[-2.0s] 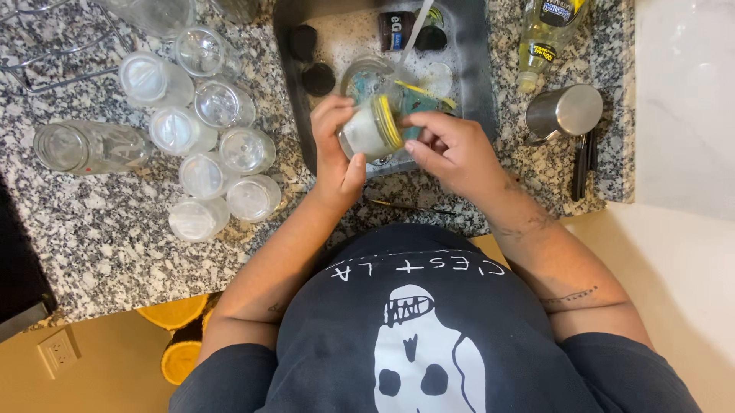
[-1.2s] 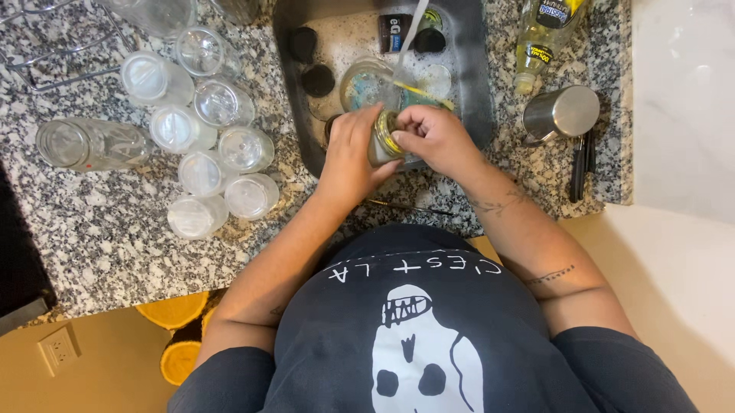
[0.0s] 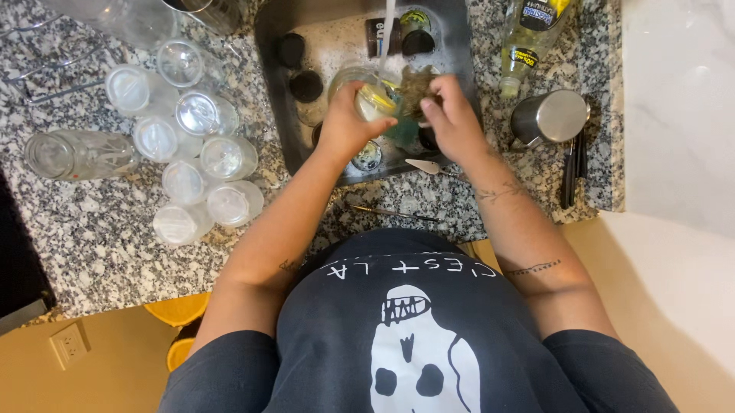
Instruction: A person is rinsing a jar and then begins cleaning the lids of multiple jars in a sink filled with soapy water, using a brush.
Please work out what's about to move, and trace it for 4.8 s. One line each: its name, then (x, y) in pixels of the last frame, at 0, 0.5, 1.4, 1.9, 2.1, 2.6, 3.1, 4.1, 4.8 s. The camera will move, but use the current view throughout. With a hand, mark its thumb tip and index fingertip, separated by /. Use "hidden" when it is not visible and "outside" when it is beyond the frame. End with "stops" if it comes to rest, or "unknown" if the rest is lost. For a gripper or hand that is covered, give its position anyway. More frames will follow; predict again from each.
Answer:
small glass jar with yellow rim: (376, 101) (376, 117) (368, 116) (355, 107) (353, 107) (348, 97) (345, 105) (350, 119) (340, 110)
steel wool scrubber: (417, 89) (388, 106) (396, 105) (389, 97) (387, 97) (380, 83) (375, 96) (379, 111) (416, 90)
left hand: (399, 124)/(369, 89) (389, 139)/(373, 108) (355, 99)/(357, 102) (346, 100)/(344, 95) (343, 98)/(341, 91) (334, 86)/(335, 86) (321, 89)/(331, 93) (325, 106)/(338, 108) (341, 124)/(318, 97)
right hand: (420, 103)/(427, 96) (377, 120)/(384, 103) (380, 123)/(397, 96) (370, 110)/(387, 85) (369, 113)/(386, 83) (363, 97)/(379, 77) (358, 120)/(374, 86) (368, 128)/(379, 113) (411, 89)/(429, 68)

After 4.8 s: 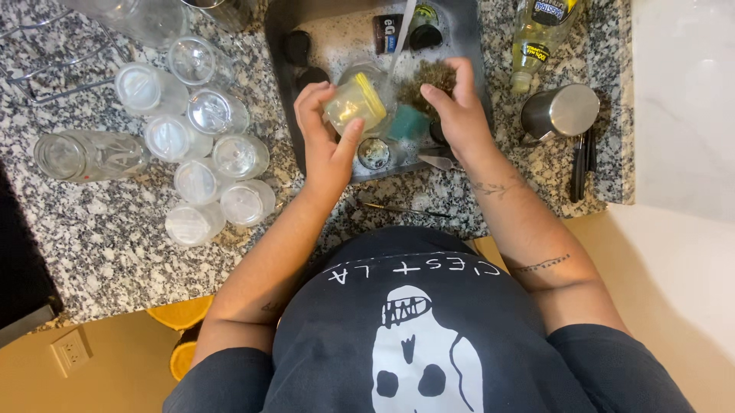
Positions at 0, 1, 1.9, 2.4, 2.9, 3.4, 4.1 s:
small glass jar with yellow rim: (355, 106) (363, 110) (391, 48) (378, 84) (329, 115) (329, 151) (353, 148)
steel wool scrubber: (427, 85) (421, 127) (408, 141) stops
thin black paintbrush: (407, 210) (407, 210) (407, 210) (407, 210) (407, 210) (419, 178) (426, 114)
left hand: (357, 119)/(332, 92) (352, 94)/(384, 102) (361, 33)/(405, 41) (351, 64)/(386, 73) (303, 117)/(313, 98) (307, 157)/(306, 131) (331, 153)/(328, 116)
right hand: (425, 84)/(441, 63) (415, 133)/(416, 108) (450, 10)/(443, 9) outside (392, 196)/(389, 190) (411, 177)/(405, 161) (418, 103)/(396, 114)

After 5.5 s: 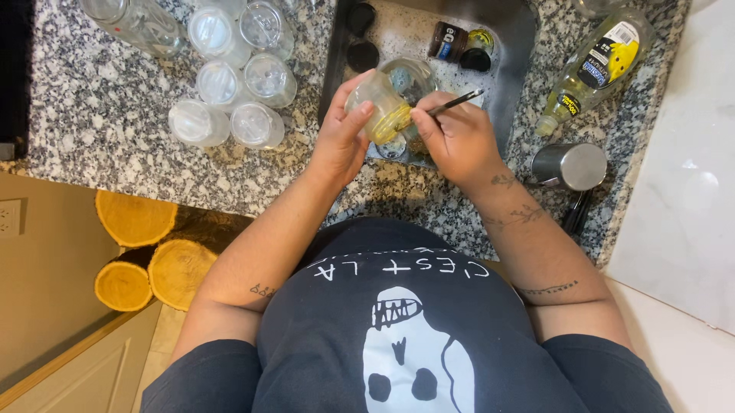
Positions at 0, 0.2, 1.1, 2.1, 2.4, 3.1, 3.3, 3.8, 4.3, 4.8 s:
thin black paintbrush: (441, 107) (430, 115) (429, 114) (443, 83) (436, 53) (436, 58) (434, 61) (432, 121) (419, 117) (417, 109)
left hand: (371, 105)/(370, 75) (371, 105)/(371, 76) (369, 105)/(366, 76) (348, 90)/(363, 77) (347, 62)/(395, 83) (351, 67)/(400, 88) (353, 69)/(398, 95) (358, 89)/(361, 67) (359, 87)/(360, 72) (359, 95)/(355, 81)
right hand: (413, 113)/(411, 122) (405, 121)/(401, 125) (409, 115)/(408, 124) (412, 87)/(414, 99) (418, 46)/(421, 64) (417, 59)/(416, 73) (418, 59)/(419, 75) (418, 116)/(409, 112) (408, 115)/(406, 118) (400, 109)/(399, 115)

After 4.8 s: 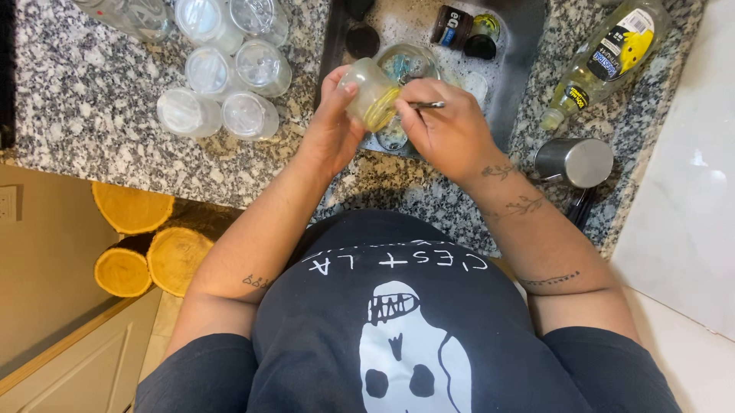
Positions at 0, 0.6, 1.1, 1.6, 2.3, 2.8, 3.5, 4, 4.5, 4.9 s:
small glass jar with yellow rim: (371, 95) (354, 98) (369, 88) (366, 93) (366, 90) (368, 93) (367, 96) (362, 91) (366, 93) (359, 92)
thin black paintbrush: (416, 106) (390, 114) (410, 101) (413, 106) (398, 114) (400, 109) (408, 119) stops
left hand: (356, 86)/(353, 71) (318, 72)/(363, 73) (341, 65)/(381, 65) (339, 68)/(360, 58) (342, 65)/(357, 58) (347, 71)/(355, 63) (340, 72)/(351, 71) (335, 70)/(348, 65) (337, 76)/(354, 63) (324, 70)/(356, 60)
right hand: (399, 103)/(398, 109) (378, 109)/(382, 108) (397, 100)/(394, 111) (395, 104)/(393, 114) (387, 106)/(389, 112) (393, 116)/(386, 115) (395, 120)/(387, 123) (389, 119)/(379, 122) (393, 104)/(385, 118) (397, 107)/(391, 120)

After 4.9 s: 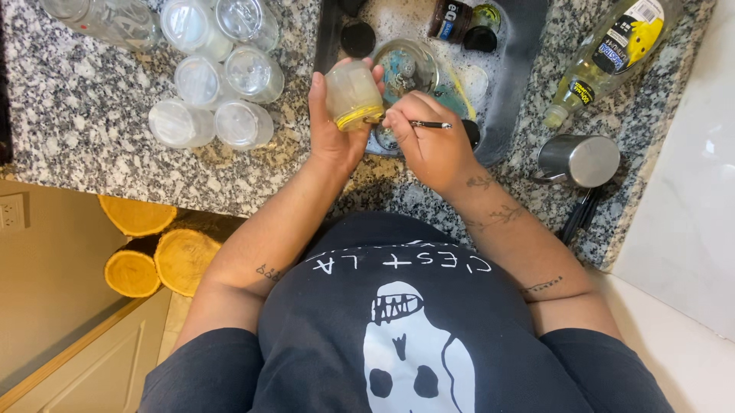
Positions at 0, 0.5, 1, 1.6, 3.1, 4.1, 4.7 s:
small glass jar with yellow rim: (354, 95) (356, 94) (355, 93) (347, 91) (347, 86) (354, 87) (376, 69)
thin black paintbrush: (409, 123) (413, 107) (390, 116) (399, 101) (391, 114) (422, 167) (429, 194)
left hand: (316, 75)/(350, 61) (318, 74)/(353, 62) (318, 74)/(350, 62) (310, 71)/(351, 61) (321, 76)/(355, 62) (351, 76)/(344, 67) (389, 94)/(366, 39)
right hand: (391, 113)/(386, 126) (388, 103)/(384, 120) (374, 109)/(387, 124) (371, 103)/(367, 122) (372, 104)/(372, 116) (424, 167)/(411, 158) (463, 204)/(467, 198)

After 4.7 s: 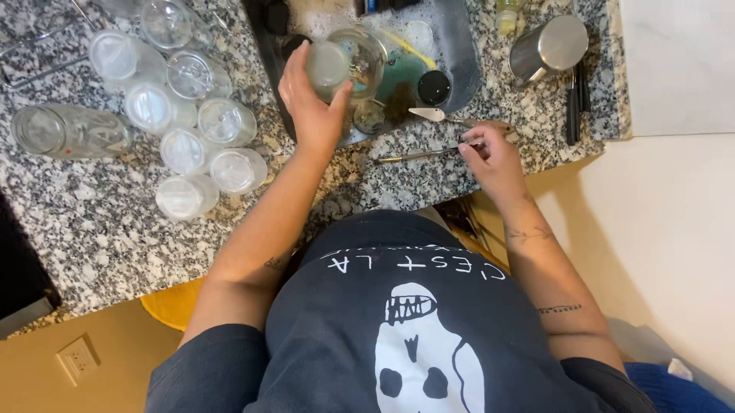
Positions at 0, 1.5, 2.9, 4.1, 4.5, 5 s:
small glass jar with yellow rim: (326, 69) (330, 97) (319, 98) (331, 101) (333, 102) (326, 105)
thin black paintbrush: (427, 154) (394, 167) stops
yellow plastic sculpting tool: (408, 47) (433, 71) (407, 42) (373, 110) (374, 99) (369, 102)
left hand: (348, 84)/(305, 47) (312, 86)/(322, 81) (290, 93)/(312, 79) (309, 92)/(325, 82) (309, 91)/(325, 85) (305, 97)/(318, 90)
right hand: (462, 148)/(463, 141) (406, 76)/(402, 76) (408, 33)/(398, 30) (353, 111)/(348, 111) (359, 99)/(354, 107) (353, 100)/(351, 107)

